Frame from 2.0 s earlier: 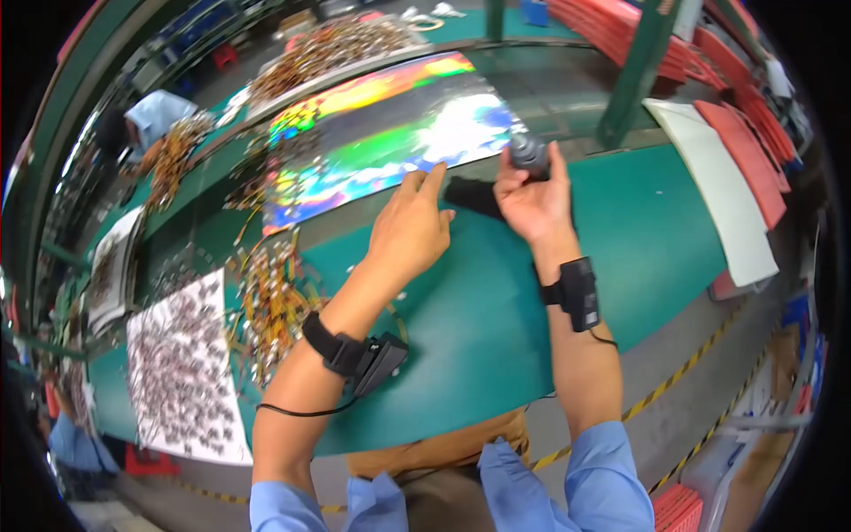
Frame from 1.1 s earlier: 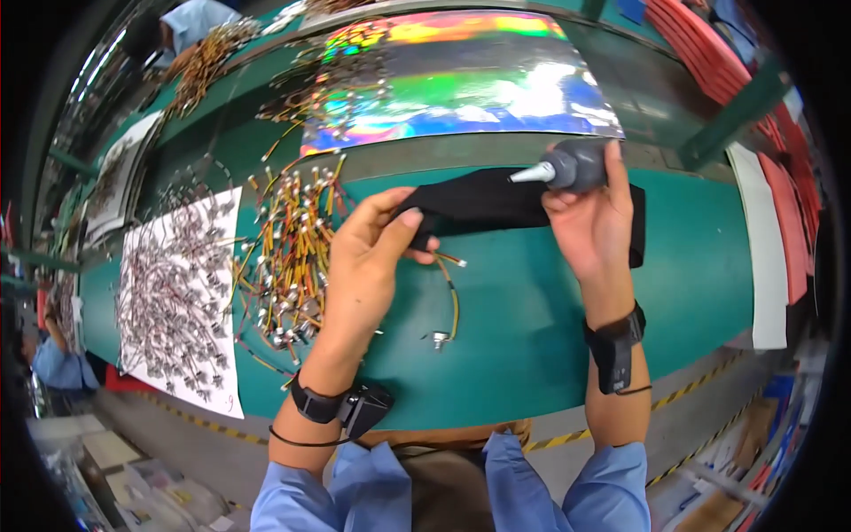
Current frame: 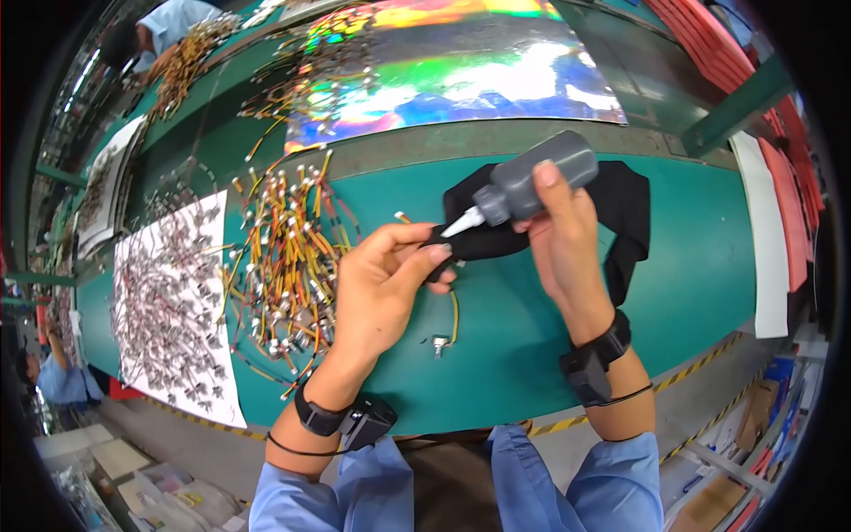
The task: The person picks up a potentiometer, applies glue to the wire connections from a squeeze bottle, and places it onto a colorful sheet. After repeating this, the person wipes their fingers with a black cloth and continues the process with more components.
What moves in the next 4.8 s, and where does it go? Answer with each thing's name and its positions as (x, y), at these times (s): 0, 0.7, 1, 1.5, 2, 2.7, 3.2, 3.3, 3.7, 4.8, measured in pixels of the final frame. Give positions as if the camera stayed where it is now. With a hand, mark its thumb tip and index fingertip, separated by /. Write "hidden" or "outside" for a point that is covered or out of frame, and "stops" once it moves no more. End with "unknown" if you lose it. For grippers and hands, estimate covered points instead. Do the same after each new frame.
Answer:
dark squeeze glue bottle: (537, 178) (506, 190) (563, 166) (706, 185) (558, 167) (572, 218) (546, 263) (548, 266) (547, 269) (546, 257)
black cloth: (512, 229) (588, 205) (545, 217) (611, 190) (547, 189) stops
wired potentiometer: (440, 344) (440, 344) (440, 344) (440, 344) (440, 344) (376, 253) (393, 266) stops
left hand: (432, 248)/(437, 234) (415, 247)/(418, 266) (407, 232)/(412, 236) (263, 278)/(260, 276) (419, 345)/(423, 322) (377, 264)/(379, 244) (389, 275)/(390, 251) stops
right hand: (549, 164)/(520, 174) (532, 165)/(505, 187) (590, 144)/(563, 155) (730, 186)/(711, 185) (598, 148)/(556, 143) (620, 243)/(582, 158) (538, 331)/(566, 188) (539, 339)/(571, 192) (530, 341)/(579, 193) (542, 346)/(567, 198)

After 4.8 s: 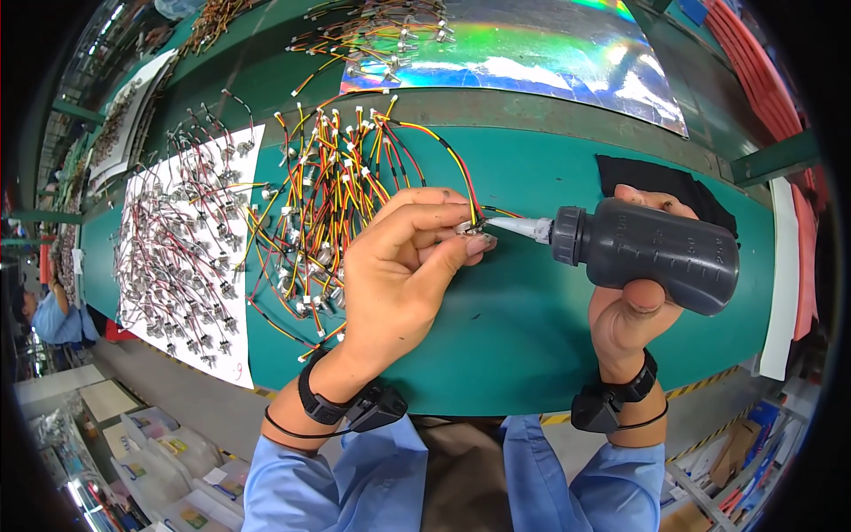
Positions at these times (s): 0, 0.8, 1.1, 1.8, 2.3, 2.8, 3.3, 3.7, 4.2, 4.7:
dark squeeze glue bottle: (652, 253) (654, 250) (646, 250) (650, 243) (647, 236) (644, 167) (633, 169) stops
wired potentiometer: (471, 227) (465, 225) (466, 225) (467, 224) (470, 225) (437, 198) outside (442, 41) (442, 45) (448, 38)
left hand: (463, 243)/(467, 215) (461, 238)/(460, 209) (464, 240)/(464, 211) (460, 239)/(459, 211) (458, 239)/(461, 212) (428, 207)/(423, 179) (410, 6)/(395, 8) (434, 53)/(417, 51) (427, 53)/(409, 46) (305, 126)/(294, 122)
right hand: (637, 343)/(672, 199) (670, 307)/(668, 184) (650, 307)/(661, 182) (659, 299)/(663, 179) (659, 286)/(652, 175) (678, 160)/(643, 154) (665, 163)/(632, 153) (659, 165)/(630, 156) (655, 162)/(621, 158) (661, 158)/(628, 152)

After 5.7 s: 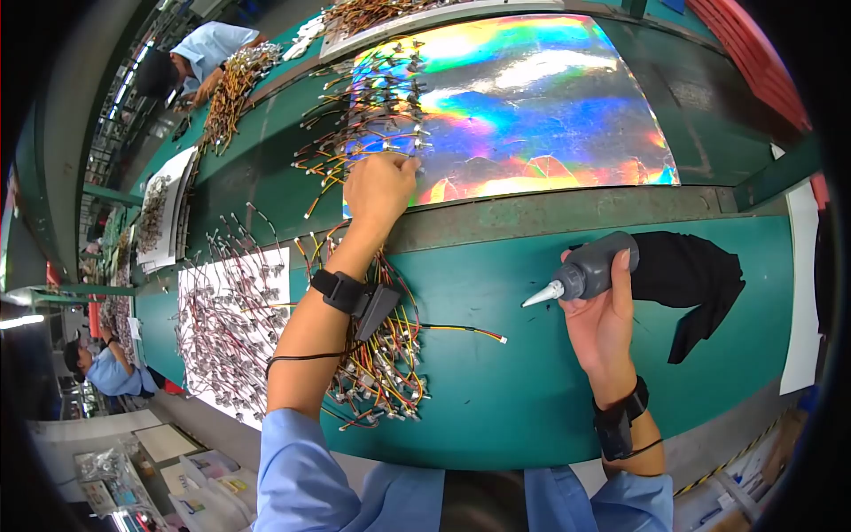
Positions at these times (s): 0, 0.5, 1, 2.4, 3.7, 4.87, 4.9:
dark squeeze glue bottle: (594, 266) (595, 266) (672, 316) (663, 355) stops
wired potentiometer: (418, 165) (381, 181) (368, 337) (393, 162) hidden hidden hidden
left hand: (414, 162)/(404, 168) (367, 177)/(364, 172) (377, 315)/(370, 300) (393, 159)/(380, 160) (397, 133)/(403, 125) (295, 144)/(293, 136) (286, 157)/(283, 149)
right hand: (630, 252)/(589, 249) (639, 251)/(593, 248) (711, 312)/(659, 293) (654, 399)/(608, 357) (599, 420)/(584, 369) (622, 426)/(611, 401) (638, 430)/(629, 409)

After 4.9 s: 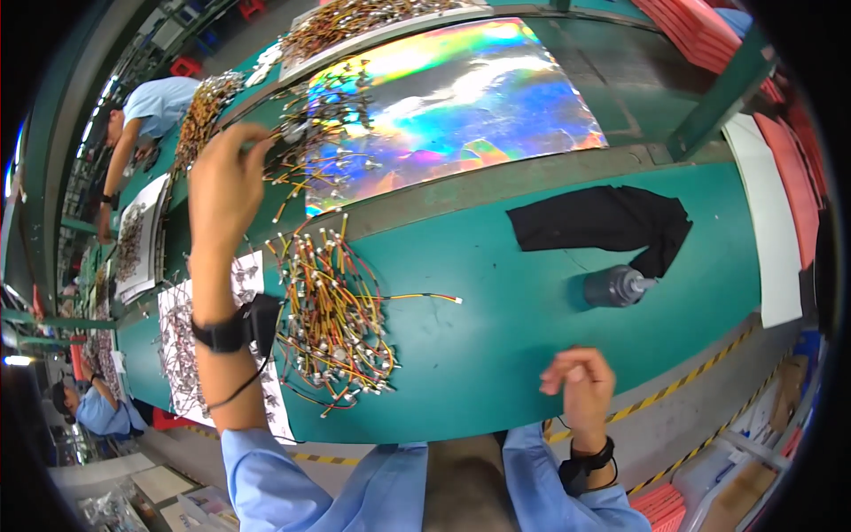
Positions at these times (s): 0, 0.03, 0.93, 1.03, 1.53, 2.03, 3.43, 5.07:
black cloth: (609, 221) (609, 221) (727, 254) (737, 316) (460, 369) (432, 370) (436, 364) (437, 353)
wired potentiometer: (293, 132) (284, 139) (426, 250) (420, 256) (408, 282) (422, 298) (401, 281) (417, 278)
left hand: (262, 144)/(260, 139) (255, 154)/(253, 148) (392, 279)/(395, 270) (384, 285)/(388, 275) (376, 307)/(385, 306) (394, 328)/(403, 318) (382, 304)/(396, 308) (396, 311)/(409, 312)
right hand: (590, 365)/(575, 346) (609, 366)/(596, 351) (771, 242)/(770, 228) (810, 311)/(808, 285) (467, 356)/(478, 333) (430, 327)/(448, 312) (462, 314)/(484, 303) (466, 287)/(477, 278)

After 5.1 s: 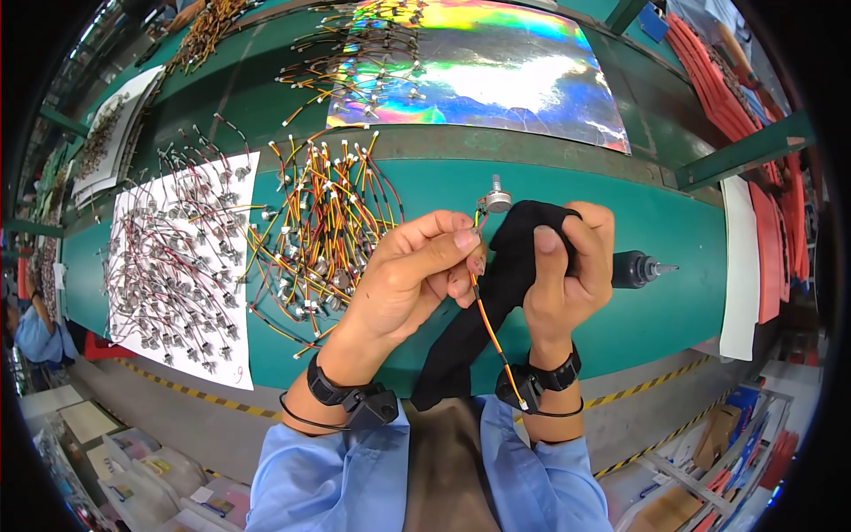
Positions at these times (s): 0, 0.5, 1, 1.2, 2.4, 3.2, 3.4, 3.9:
black cloth: (495, 286) (478, 293) (480, 290) (472, 298) (514, 324) (510, 331) (513, 333) (512, 340)
wired potentiometer: (496, 201) (490, 199) (494, 201) (487, 197) (514, 267) (540, 272) (540, 276) (516, 285)
left hand: (462, 231)/(473, 236) (460, 231)/(472, 235) (460, 231)/(471, 235) (455, 228)/(468, 230) (491, 278)/(492, 271) (498, 282)/(497, 266) (491, 251)/(497, 220) (518, 269)/(522, 257)
right hand: (535, 226)/(556, 216) (514, 230)/(519, 225) (516, 230)/(524, 223) (504, 233)/(509, 223) (549, 289)/(564, 245) (533, 293)/(548, 261) (536, 298)/(548, 266) (515, 301)/(533, 270)

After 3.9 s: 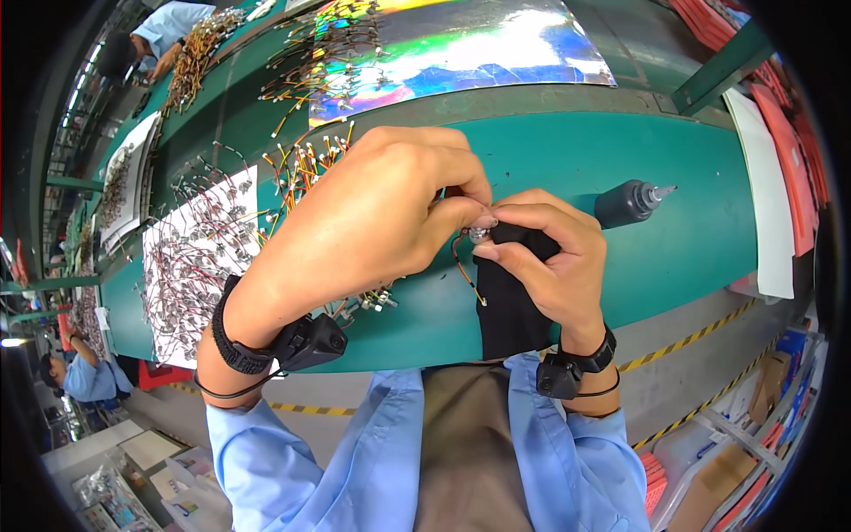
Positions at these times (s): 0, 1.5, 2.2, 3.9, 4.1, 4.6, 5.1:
black cloth: (511, 295) (509, 285) (501, 280) (697, 227) stops
wired potentiometer: (479, 231) (483, 216) (470, 210) (259, 155) (323, 190) (405, 216) (408, 217)
left hand: (472, 214)/(471, 201) (460, 206)/(461, 203) (457, 196)/(461, 195) (252, 166)/(253, 157) (321, 211)/(322, 206) (391, 250)/(407, 236) (394, 248)/(408, 238)
right hand: (490, 250)/(495, 214) (508, 222)/(519, 211) (493, 223)/(512, 210) (775, 283)/(783, 255) (551, 273)/(549, 249) (426, 214)/(405, 198) (427, 222)/(411, 199)

